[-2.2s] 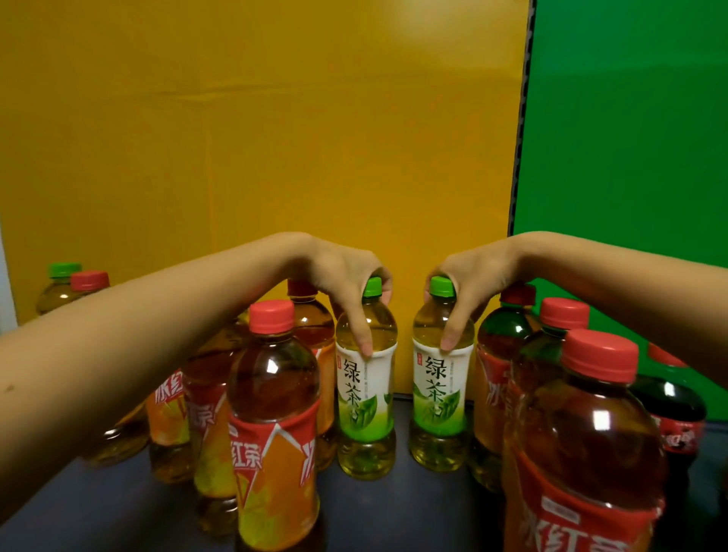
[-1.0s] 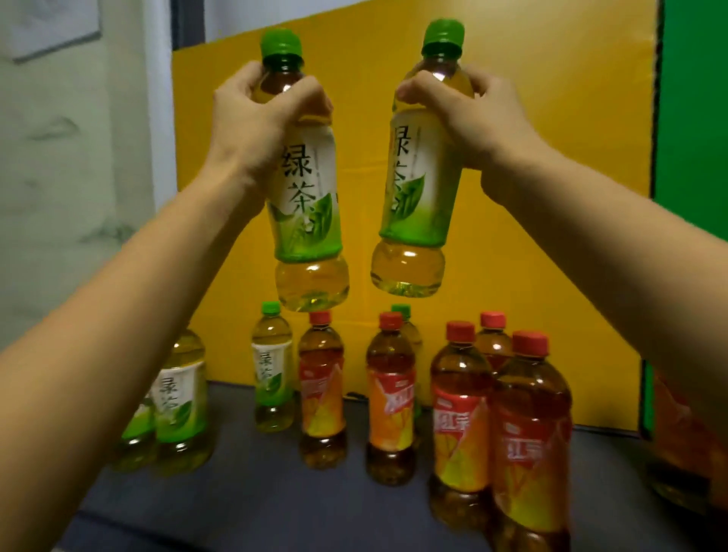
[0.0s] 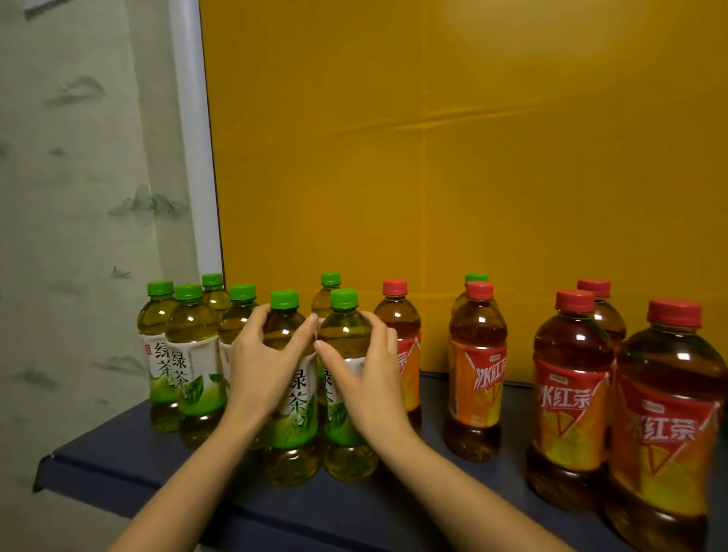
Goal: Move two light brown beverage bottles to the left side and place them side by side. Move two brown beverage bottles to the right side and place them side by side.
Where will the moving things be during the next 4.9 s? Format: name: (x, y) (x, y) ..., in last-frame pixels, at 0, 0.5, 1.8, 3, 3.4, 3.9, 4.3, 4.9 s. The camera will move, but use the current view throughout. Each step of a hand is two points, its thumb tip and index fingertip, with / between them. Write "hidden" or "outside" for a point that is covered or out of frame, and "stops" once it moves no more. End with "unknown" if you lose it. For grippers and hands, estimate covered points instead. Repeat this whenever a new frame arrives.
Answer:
green tea bottle: (347, 385) (339, 373) (339, 373) (339, 373) (339, 373) (339, 373) (339, 373) (382, 373)
green tea bottle: (464, 302) (464, 302) (464, 302) (464, 302) (464, 302) (464, 302) (464, 302) (476, 359)
red-label iced tea bottle: (399, 353) (399, 353) (418, 381) (633, 415) (645, 420) stops
red-label iced tea bottle: (477, 371) (477, 371) (507, 416) outside stops
left hand: (320, 318)/(304, 308) (295, 318)/(264, 290) (473, 414)/(416, 365) (700, 464)/(583, 387) (705, 427)/(589, 377) (381, 397)/(330, 366) (372, 425)/(317, 374) (411, 421)/(370, 372)
right hand: (315, 341)/(354, 303) (323, 342)/(363, 301) (464, 422)/(510, 370) (725, 439)/outside outside (477, 399)/(491, 337) (440, 360)/(503, 325) (447, 380)/(495, 368)

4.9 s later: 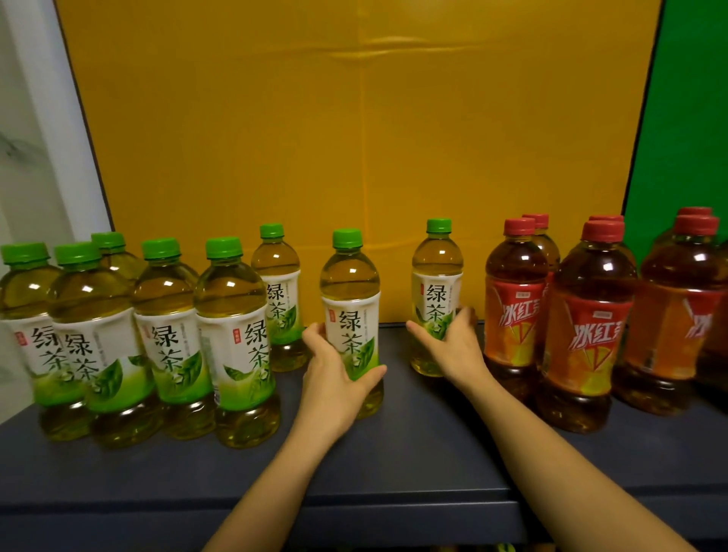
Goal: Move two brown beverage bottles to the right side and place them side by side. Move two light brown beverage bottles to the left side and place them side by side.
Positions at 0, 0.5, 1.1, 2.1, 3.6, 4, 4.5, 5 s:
green tea bottle: (237, 344) (237, 344) (237, 344) (239, 340) (359, 330) (384, 316) (391, 315) (393, 316)
green tea bottle: (351, 323) (380, 298) (382, 296) (371, 278) stops
green tea bottle: (436, 298) (436, 299) (433, 293) (421, 241) stops
green tea bottle: (279, 298) (279, 298) (279, 298) (281, 298) (444, 312) (445, 311) stops
left hand: (383, 366)/(335, 325) (405, 335)/(374, 309) (400, 330)/(370, 300) (279, 374)/(205, 341) (391, 366)/(352, 341) (415, 351)/(377, 321) (419, 350)/(375, 318) (219, 371)/(208, 356)
right hand: (407, 323)/(448, 306) (413, 311)/(448, 290) (406, 313)/(446, 292) (261, 320)/(291, 297) (418, 355)/(444, 319) (421, 351)/(453, 315) (420, 353)/(465, 310) (318, 375)/(328, 315)

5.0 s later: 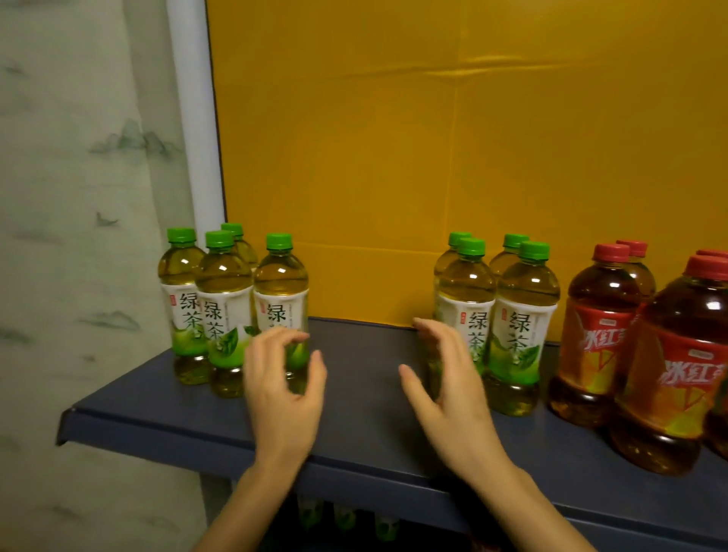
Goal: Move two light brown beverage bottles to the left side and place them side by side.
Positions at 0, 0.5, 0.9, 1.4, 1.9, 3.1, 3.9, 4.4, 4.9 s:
green tea bottle: (281, 313) (283, 317) (366, 293) (398, 300) (402, 300) (397, 256) stops
green tea bottle: (226, 314) (229, 308) (250, 316) (313, 308) (351, 296) (345, 250) stops
green tea bottle: (184, 305) (184, 305) (184, 305) (184, 305) (184, 305) (192, 302) (194, 306) (216, 309) (336, 302)
green tea bottle: (241, 250) (241, 250) (241, 250) (241, 250) (241, 250) (241, 290) (356, 292) (394, 315) (395, 316)
left hand: (316, 349)/(306, 335) (249, 362)/(207, 318) (265, 365)/(239, 317) (327, 350)/(308, 310) (362, 333)/(341, 304) (225, 334)/(180, 298) (216, 336)/(203, 307) (231, 348)/(226, 314) (350, 344)/(336, 311)
right hand: (397, 366)/(410, 315) (251, 351)/(292, 309) (336, 316)/(378, 278) (373, 319)/(416, 296) (376, 321)/(414, 298) (221, 317)/(250, 293) (333, 318)/(358, 292) (371, 338)/(401, 312) (371, 337)/(413, 304)

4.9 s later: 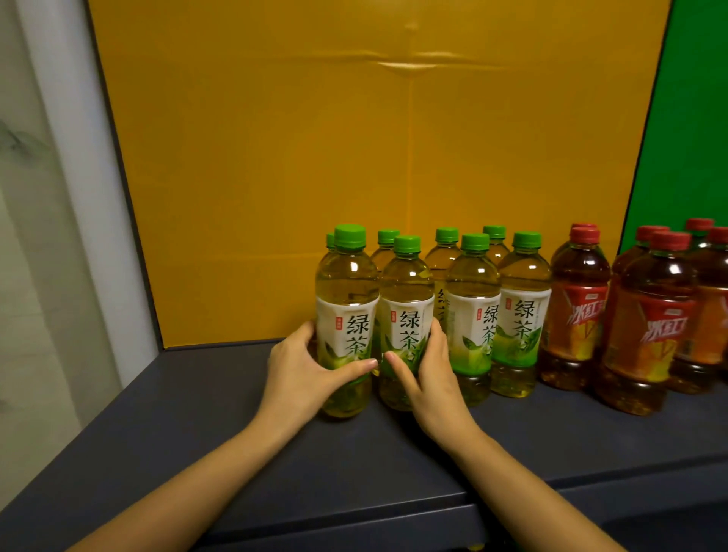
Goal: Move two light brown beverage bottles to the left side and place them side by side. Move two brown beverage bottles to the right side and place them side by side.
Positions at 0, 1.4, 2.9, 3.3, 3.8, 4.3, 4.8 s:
red-label iced tea bottle: (574, 308) (574, 308) (568, 296) (571, 293) (568, 288) (586, 287) outside
red-label iced tea bottle: hidden (570, 248) (579, 281) (567, 282) (577, 282) (583, 283) (657, 254)
left hand: (385, 366)/(345, 331) (468, 401)/(468, 390) (565, 338)/(516, 302) (560, 332)/(508, 299) (548, 323)/(499, 298) (555, 320)/(501, 296) (670, 341)/(630, 312)
right hand: (385, 352)/(419, 308) (546, 346)/(542, 321) (579, 298)/(573, 287) (563, 302)/(568, 295) (576, 302)/(585, 292) (578, 306)/(582, 294) outside

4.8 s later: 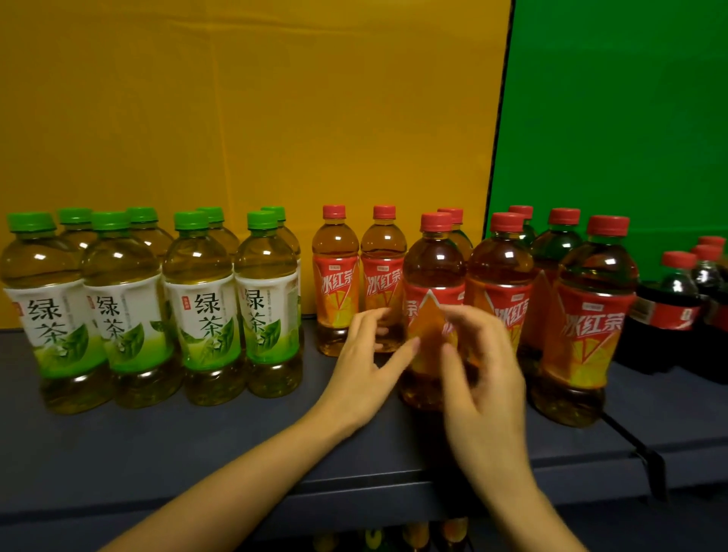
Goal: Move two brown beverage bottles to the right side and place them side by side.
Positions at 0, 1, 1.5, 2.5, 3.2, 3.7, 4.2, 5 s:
red-label iced tea bottle: (432, 312) (368, 310) (343, 302) (350, 300) stops
red-label iced tea bottle: (499, 296) (435, 313) (400, 303) stops
red-label iced tea bottle: (457, 237) (457, 237) (457, 237) (457, 237) (457, 237) (445, 260) (433, 281) (427, 254)
red-label iced tea bottle: (524, 231) (524, 231) (524, 231) (524, 231) (524, 231) (504, 252) (483, 273) (482, 248)
left hand: (420, 341)/(400, 307) (404, 357)/(361, 308) (368, 343)/(326, 297) (381, 325)/(381, 287) (468, 266)/(457, 197) unknown
right hand: (439, 339)/(433, 301) (402, 341)/(452, 291) (370, 326)/(427, 282) (411, 300)/(430, 265) (553, 170)/(541, 169) unknown

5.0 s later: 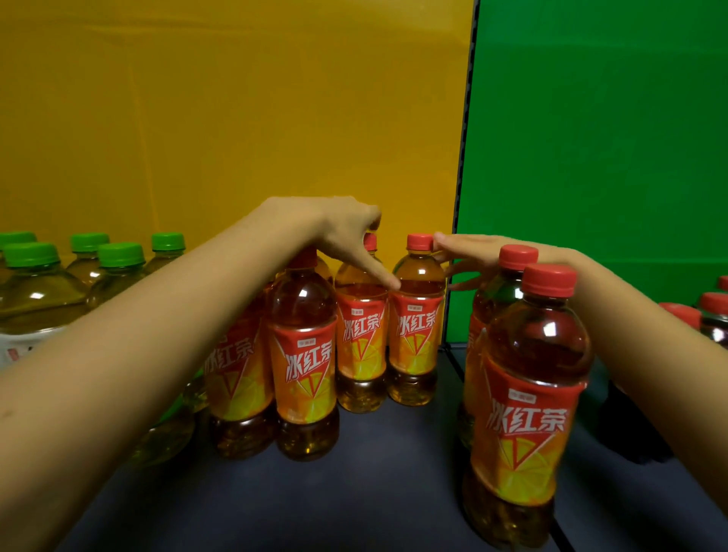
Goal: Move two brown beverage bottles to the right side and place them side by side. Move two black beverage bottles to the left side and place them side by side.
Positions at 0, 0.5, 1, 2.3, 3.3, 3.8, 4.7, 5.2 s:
red-label iced tea bottle: (361, 288) (357, 267) stops
red-label iced tea bottle: (418, 286) (414, 267) stops
red-label iced tea bottle: (494, 313) (497, 305) (505, 356) (454, 355) (439, 350) stops
red-label iced tea bottle: (528, 406) (529, 408) (423, 382) (376, 353) stops
small cola bottle: (611, 344) (611, 344) (611, 344) (611, 344) (611, 344) (611, 344) (632, 351) (634, 345)
small cola bottle: (656, 382) (656, 382) (656, 382) (656, 382) (656, 382) (656, 382) (589, 345) (585, 338)

